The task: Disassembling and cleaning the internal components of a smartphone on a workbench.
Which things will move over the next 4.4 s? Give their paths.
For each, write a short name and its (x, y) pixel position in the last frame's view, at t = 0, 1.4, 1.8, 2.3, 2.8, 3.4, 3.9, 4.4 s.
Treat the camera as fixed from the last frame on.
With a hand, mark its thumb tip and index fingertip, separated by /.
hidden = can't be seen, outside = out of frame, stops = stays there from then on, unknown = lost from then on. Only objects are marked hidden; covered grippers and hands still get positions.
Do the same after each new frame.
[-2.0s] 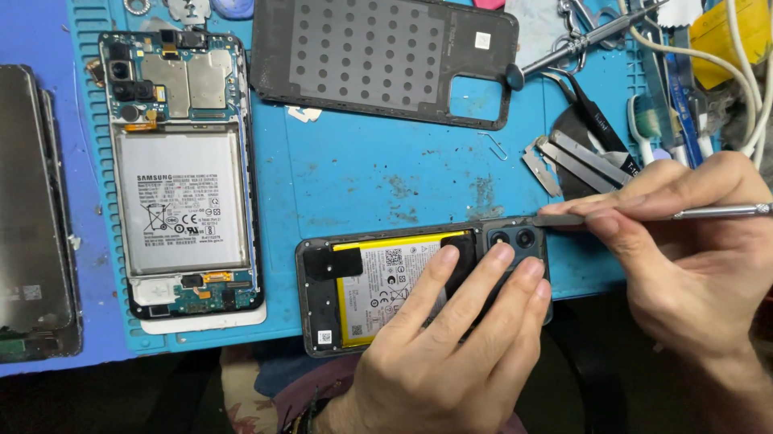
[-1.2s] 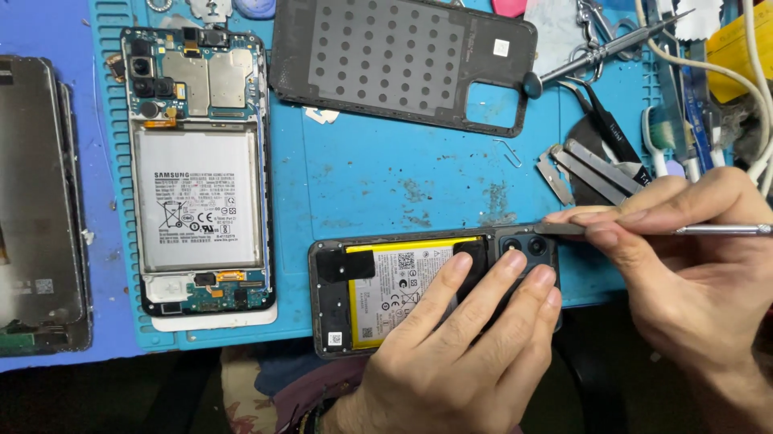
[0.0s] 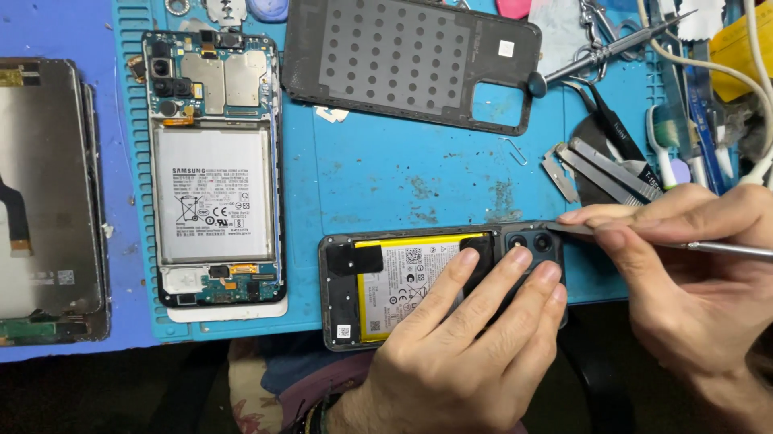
opened dark phone with yellow-edged battery: (442, 287) (440, 285) (441, 287) (441, 290) (443, 302) (451, 278) stops
silver-handled flat blade scraper: (667, 240) (656, 236) (664, 217) (660, 225) (681, 221) (681, 243) (680, 248) (671, 251)
left hand: (548, 316)/(559, 288) (547, 304)/(556, 286) (548, 305)/(559, 288) (547, 306)/(559, 287) (544, 351)/(565, 332) (537, 319)/(556, 310) (534, 318)/(549, 306) (533, 313)/(548, 307)
right hand: (608, 234)/(673, 224) (585, 238)/(642, 228) (610, 220)/(667, 202) (612, 226)/(664, 210) (623, 226)/(684, 208) (620, 251)/(678, 228) (624, 258)/(677, 235) (612, 259)/(662, 242)

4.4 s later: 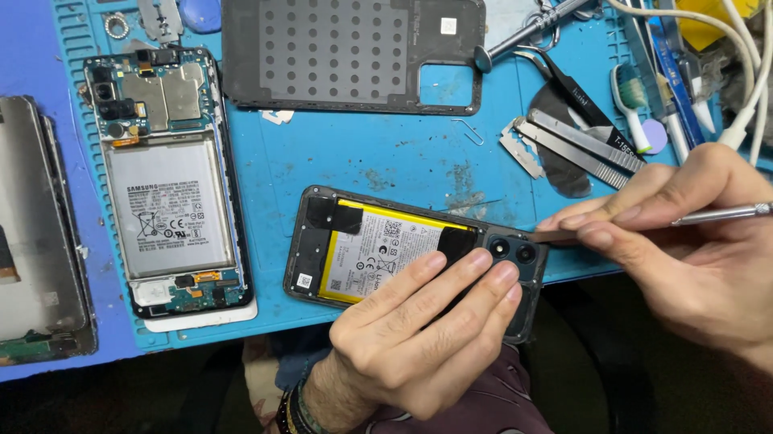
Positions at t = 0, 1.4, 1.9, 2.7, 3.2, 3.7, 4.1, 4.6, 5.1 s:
silver-handled flat blade scraper: (655, 223) (657, 219) (644, 221) (639, 223) stops
right hand: (595, 235)/(645, 214) (599, 225)/(650, 204) (578, 234)/(630, 217) (576, 238)/(628, 218) (572, 237)/(629, 217) (578, 237)/(626, 213) (577, 240)/(628, 226) (566, 240)/(621, 223) (562, 235)/(623, 223)

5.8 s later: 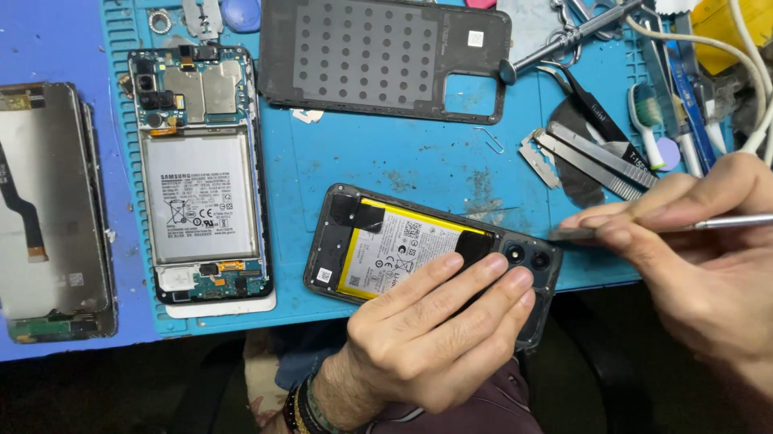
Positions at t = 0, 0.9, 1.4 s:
silver-handled flat blade scraper: (673, 228) (658, 240) (657, 238)
right hand: (611, 230)/(669, 213) (593, 253)/(649, 228) (595, 246)/(649, 234)

